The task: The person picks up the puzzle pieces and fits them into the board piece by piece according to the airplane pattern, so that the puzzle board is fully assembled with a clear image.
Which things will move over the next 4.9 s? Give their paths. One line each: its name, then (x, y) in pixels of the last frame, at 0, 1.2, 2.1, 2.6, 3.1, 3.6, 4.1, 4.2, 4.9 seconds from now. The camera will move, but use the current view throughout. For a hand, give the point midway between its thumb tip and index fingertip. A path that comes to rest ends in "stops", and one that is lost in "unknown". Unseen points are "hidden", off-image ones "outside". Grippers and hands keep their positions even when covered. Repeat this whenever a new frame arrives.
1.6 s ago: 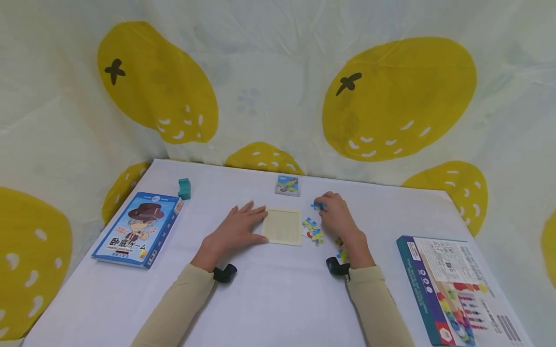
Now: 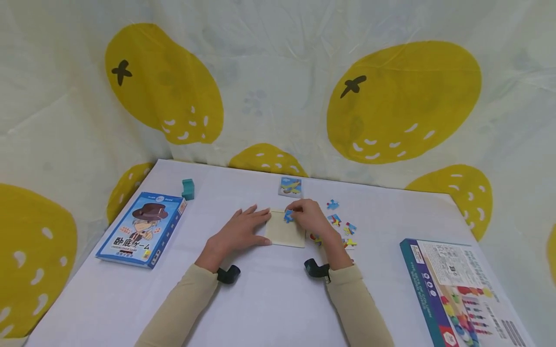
blue puzzle piece with cloud: (288, 217) (276, 216) stops
sky-blue puzzle piece: (333, 204) (333, 204) (331, 204) (332, 204) (330, 205) (331, 197) (312, 200) (310, 201) (287, 214)
right hand: (295, 212) (287, 212) (339, 199) (338, 204) (339, 203) (338, 192) (323, 197) (320, 198) (297, 211)

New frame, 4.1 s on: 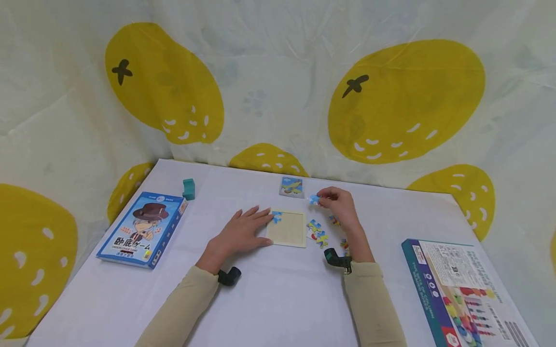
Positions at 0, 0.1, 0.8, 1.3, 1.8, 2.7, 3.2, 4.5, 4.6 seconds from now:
sky-blue puzzle piece: (314, 200) (311, 201) (288, 214) stops
blue, red and yellow puzzle piece: (334, 221) (334, 221) (334, 221) (334, 221) (334, 221) (334, 221) (336, 217) (301, 221) (300, 221)
right hand: (325, 197) (321, 198) (299, 211) (296, 214) (295, 216) (336, 213) (339, 221) (309, 215) (307, 214)

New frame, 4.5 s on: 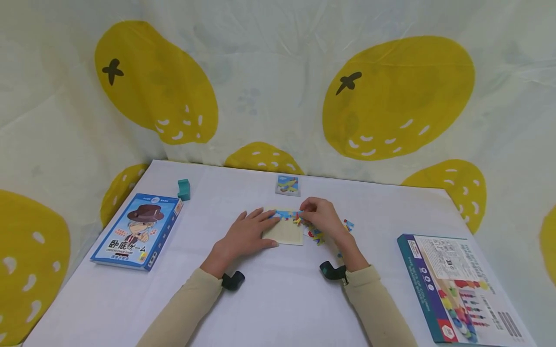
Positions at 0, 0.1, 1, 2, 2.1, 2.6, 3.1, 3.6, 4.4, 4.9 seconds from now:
blue and yellow puzzle piece: (310, 223) (310, 223) (310, 223) (310, 223) (310, 223) (310, 222) (304, 219) (289, 221) (273, 223) (274, 223)
right hand: (305, 213) (304, 212) (300, 214) (313, 211) (316, 213) (317, 223) (312, 217) (297, 218) (282, 222) (283, 220)

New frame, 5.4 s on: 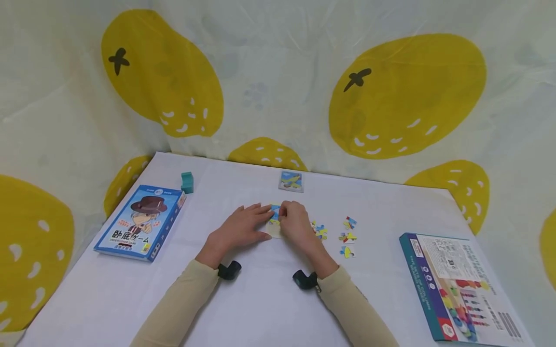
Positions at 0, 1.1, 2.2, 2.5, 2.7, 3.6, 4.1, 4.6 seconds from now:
mostly yellow puzzle piece: (321, 231) (321, 231) (324, 231) (324, 232) (324, 232) (304, 220) (288, 222) (285, 221)
right hand: (285, 219) (315, 213) (327, 233) (330, 235) (330, 235) (310, 220) (295, 215) (292, 215)

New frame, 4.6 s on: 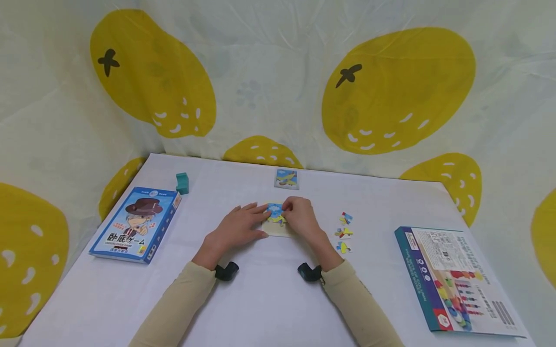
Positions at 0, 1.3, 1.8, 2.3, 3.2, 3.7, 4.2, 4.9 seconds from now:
blue puzzle piece with red and yellow tabs: (346, 219) hidden hidden (347, 218) (342, 218) (318, 210) (297, 219) (294, 218)
right hand: (288, 212) (320, 208) (342, 212) (352, 218) (352, 216) (329, 208) (305, 214) (301, 216)

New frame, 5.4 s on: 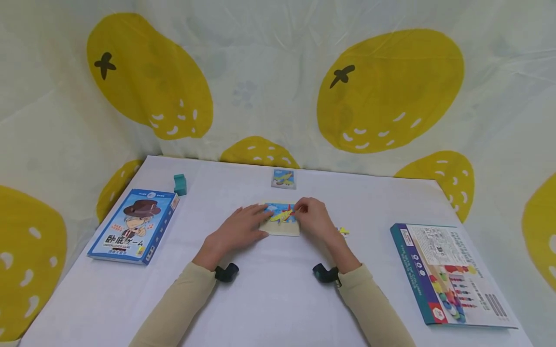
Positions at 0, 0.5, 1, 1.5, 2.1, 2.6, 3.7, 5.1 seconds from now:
white puzzle piece with red spot: hidden (307, 221) (303, 215) (281, 222) (274, 225) stops
yellow and white multicolored puzzle piece: (342, 231) (342, 231) (342, 231) (342, 231) (342, 231) (342, 231) hidden (314, 224)
right hand: (301, 214) (311, 223) (307, 215) (287, 217) (279, 221) (277, 224) (327, 218) (324, 224)

